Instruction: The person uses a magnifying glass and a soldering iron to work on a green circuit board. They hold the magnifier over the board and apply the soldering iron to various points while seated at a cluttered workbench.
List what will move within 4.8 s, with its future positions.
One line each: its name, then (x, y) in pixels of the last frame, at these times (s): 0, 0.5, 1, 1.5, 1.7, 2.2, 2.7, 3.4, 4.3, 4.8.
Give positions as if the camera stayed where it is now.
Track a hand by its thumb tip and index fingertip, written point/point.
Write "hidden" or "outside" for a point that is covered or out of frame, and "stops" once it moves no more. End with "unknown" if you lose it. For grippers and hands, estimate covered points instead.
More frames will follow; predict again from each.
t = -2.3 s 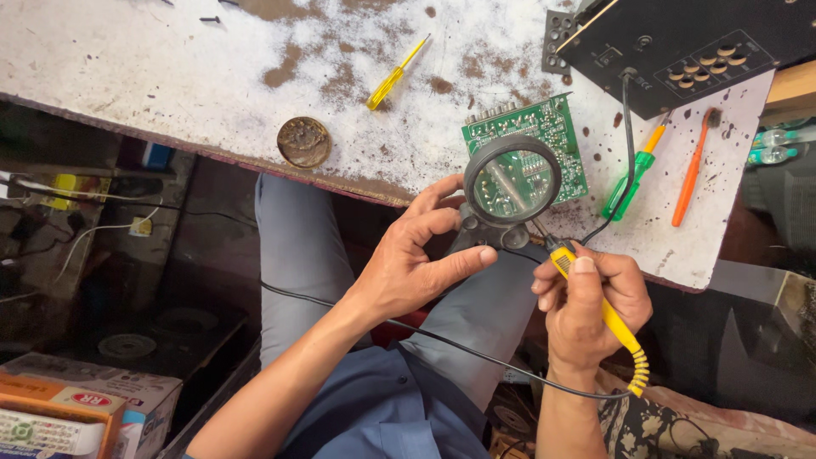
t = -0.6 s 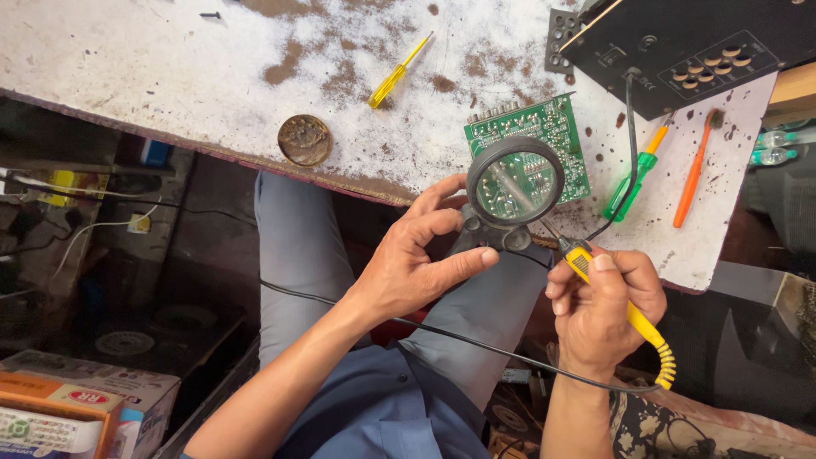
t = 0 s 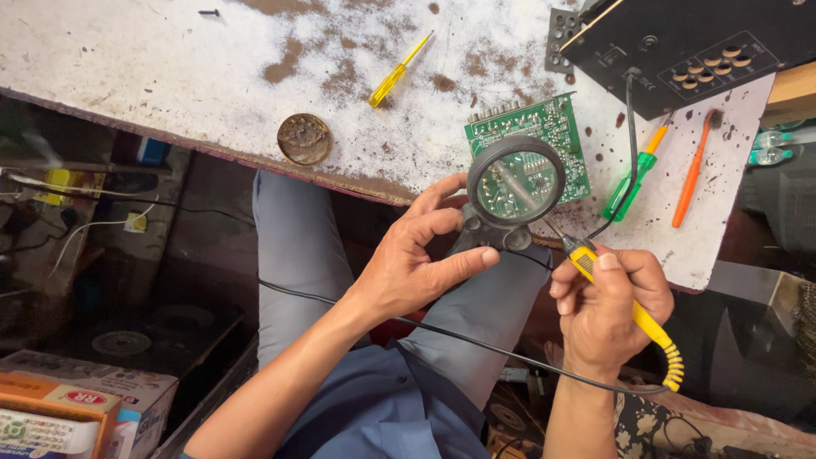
yellow soldering iron: (597, 273) (595, 273) (593, 272) (596, 274) (592, 275) (564, 291) stops
right hand: (611, 259)/(597, 258) (610, 258)/(595, 259) (607, 258)/(594, 259) (611, 259)/(597, 262) (607, 259)/(594, 262) (566, 274)/(567, 263) stops

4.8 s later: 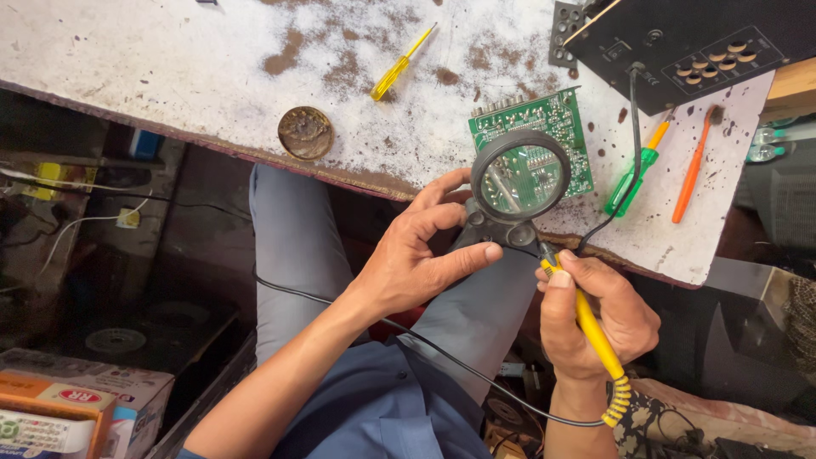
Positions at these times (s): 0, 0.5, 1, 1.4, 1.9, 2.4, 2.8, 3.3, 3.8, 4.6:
black magnifying glass: (515, 191) (515, 192) (516, 192) (515, 193) (515, 193) (515, 192) (516, 192) (515, 192) (558, 188) (279, 161)
yellow soldering iron: (564, 284) (562, 285) (564, 286) (565, 285) (567, 285) (569, 285) (569, 286) (575, 285) (694, 314) (567, 228)
left hand: (493, 260)/(484, 233) (492, 260)/(484, 233) (492, 261)/(488, 231) (494, 260)/(487, 234) (494, 262)/(489, 231) (494, 261)/(490, 230) (494, 261)/(487, 233) (495, 261)/(487, 234) (532, 254)/(506, 232) (312, 226)/(301, 179)
right hand: (568, 267)/(571, 256) (566, 269)/(569, 257) (569, 268)/(570, 259) (570, 267)/(570, 258) (571, 268)/(572, 257) (574, 267)/(575, 255) (573, 269)/(575, 258) (579, 278)/(581, 266) (720, 309)/(682, 316) (584, 224)/(567, 225)

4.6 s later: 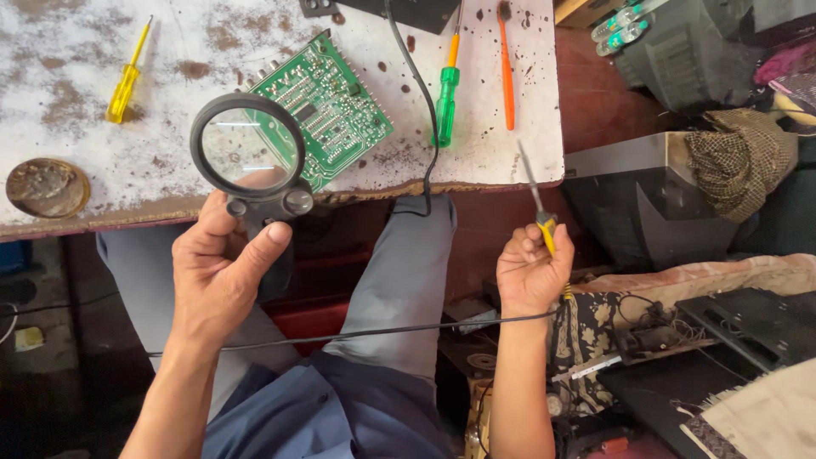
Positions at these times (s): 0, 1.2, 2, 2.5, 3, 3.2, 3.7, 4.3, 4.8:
black magnifying glass: (252, 168) hidden hidden (32, 280) (497, 198) (526, 214) (627, 222) (511, 195) (545, 188)
yellow soldering iron: (547, 232) (541, 199) (512, 194) (562, 240) (673, 303) (681, 290) (559, 250) (741, 279) (677, 302)
right hand: (564, 228)/(547, 229) (565, 194)/(549, 186) (513, 179)/(516, 182) (575, 233)/(559, 231) (679, 303)/(684, 302) (703, 283)/(699, 279) (532, 226)/(541, 210) (783, 275)/(755, 297) (709, 301)/(688, 302)

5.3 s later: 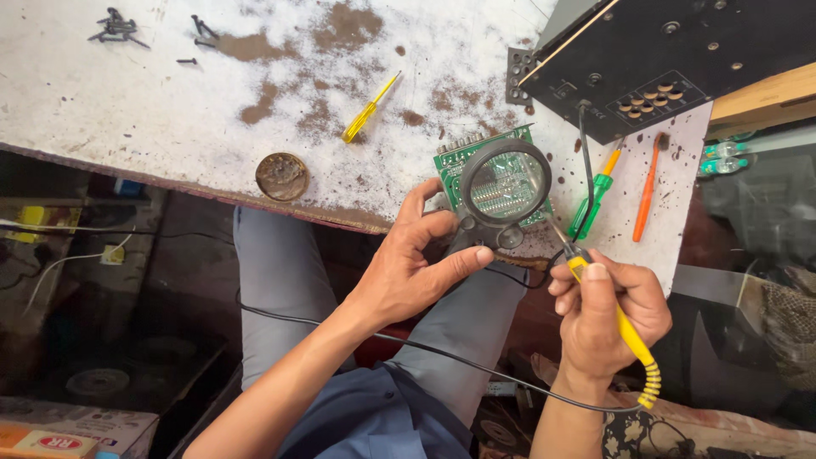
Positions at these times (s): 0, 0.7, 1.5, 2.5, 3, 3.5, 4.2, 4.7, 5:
black magnifying glass: (501, 198) (500, 197) (499, 196) (497, 206) (488, 222) stops
yellow soldering iron: (589, 280) (576, 260) (574, 258) (593, 267) (572, 299) (557, 306) (539, 302) (538, 303) (548, 307)
left hand: (487, 260)/(466, 243) (484, 263)/(465, 244) (483, 261)/(472, 236) (480, 270)/(464, 245) (472, 285)/(467, 257) (468, 287)/(466, 259) (464, 285)/(466, 254) (466, 287)/(462, 258) (466, 287)/(458, 263)
right hand: (599, 266)/(595, 262) (584, 243)/(577, 240) (583, 241)/(574, 240) (610, 252)/(599, 256) (587, 288)/(580, 291) (563, 291)/(558, 284) (540, 289)/(542, 281) (537, 288)/(538, 280) (553, 292)/(552, 286)

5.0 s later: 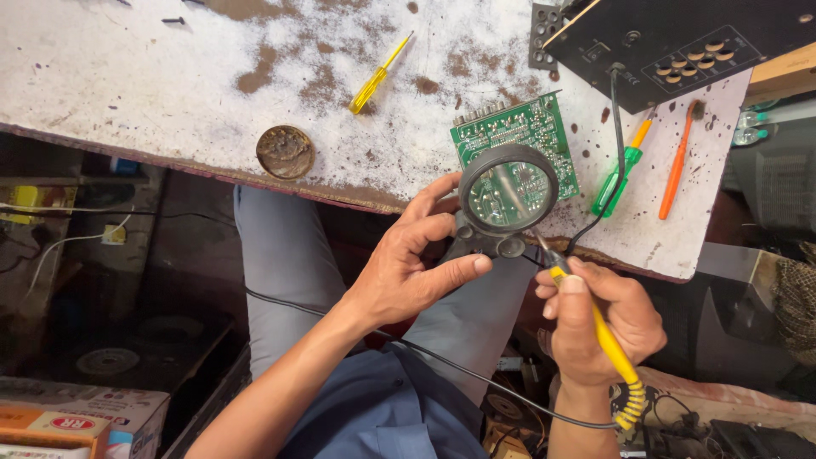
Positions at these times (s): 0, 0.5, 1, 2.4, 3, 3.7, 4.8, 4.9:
black magnifying glass: (502, 204) (475, 199) (463, 183) (553, 203) (519, 205) (494, 194) stops
yellow soldering iron: (570, 292) (697, 319) (681, 291) (661, 338) (579, 296) (566, 280) stops
left hand: (483, 271)/(474, 245) (461, 266)/(466, 230) (466, 245)/(467, 213) (524, 261)/(527, 231) (490, 267)/(492, 238) (470, 258)/(469, 231) (478, 260)/(477, 230) (476, 260)/(478, 229)
right hand: (575, 276)/(574, 269) (719, 318)/(710, 319) (697, 279)/(687, 283) (687, 336)/(676, 334) (578, 273)/(581, 267) (564, 256)/(567, 250) stops

